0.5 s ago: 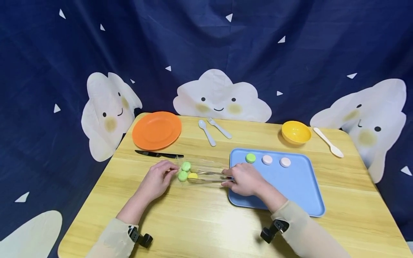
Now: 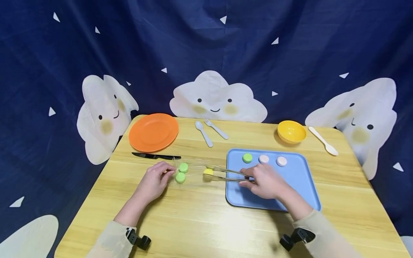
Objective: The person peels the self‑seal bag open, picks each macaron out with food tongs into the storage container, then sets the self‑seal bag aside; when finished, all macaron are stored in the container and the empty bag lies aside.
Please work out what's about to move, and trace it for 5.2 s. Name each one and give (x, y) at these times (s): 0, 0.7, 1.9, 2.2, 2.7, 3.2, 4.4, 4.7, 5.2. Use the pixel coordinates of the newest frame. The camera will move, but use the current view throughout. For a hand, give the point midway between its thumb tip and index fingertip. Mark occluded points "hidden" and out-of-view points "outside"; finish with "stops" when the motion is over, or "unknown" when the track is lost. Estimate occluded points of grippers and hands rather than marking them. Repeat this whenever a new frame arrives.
metal food tongs: (228, 175) (265, 177) (248, 175) (229, 174) (204, 175) (201, 177) (233, 176) (254, 175) (283, 178)
yellow macaron: (208, 173) (245, 172) (249, 176) stops
green macaron: (180, 177) (180, 177) (180, 177) (180, 177) (180, 177) (181, 177) (212, 173) (231, 170) (260, 170)
right hand: (239, 181) (277, 184) (258, 180) (238, 180) (215, 182) (212, 182) (244, 182) (264, 181) (297, 190)

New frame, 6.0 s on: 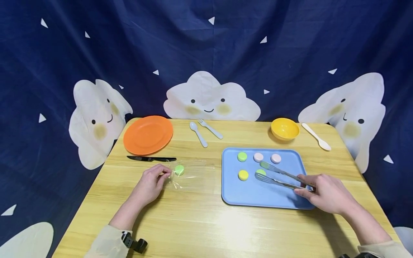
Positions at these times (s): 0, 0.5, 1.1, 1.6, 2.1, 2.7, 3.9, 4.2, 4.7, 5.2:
metal food tongs: (284, 178) (250, 174) (214, 174) (202, 172) (201, 173) (226, 176) (299, 182) (302, 184) (308, 180) (333, 173)
green macaron: (179, 170) (179, 170) (179, 170) (179, 170) (181, 171) (205, 173) (273, 172) (277, 174) stops
right hand: (294, 186) (259, 182) (224, 181) (213, 180) (212, 180) (238, 184) (311, 193) (314, 194) (318, 192) (338, 188)

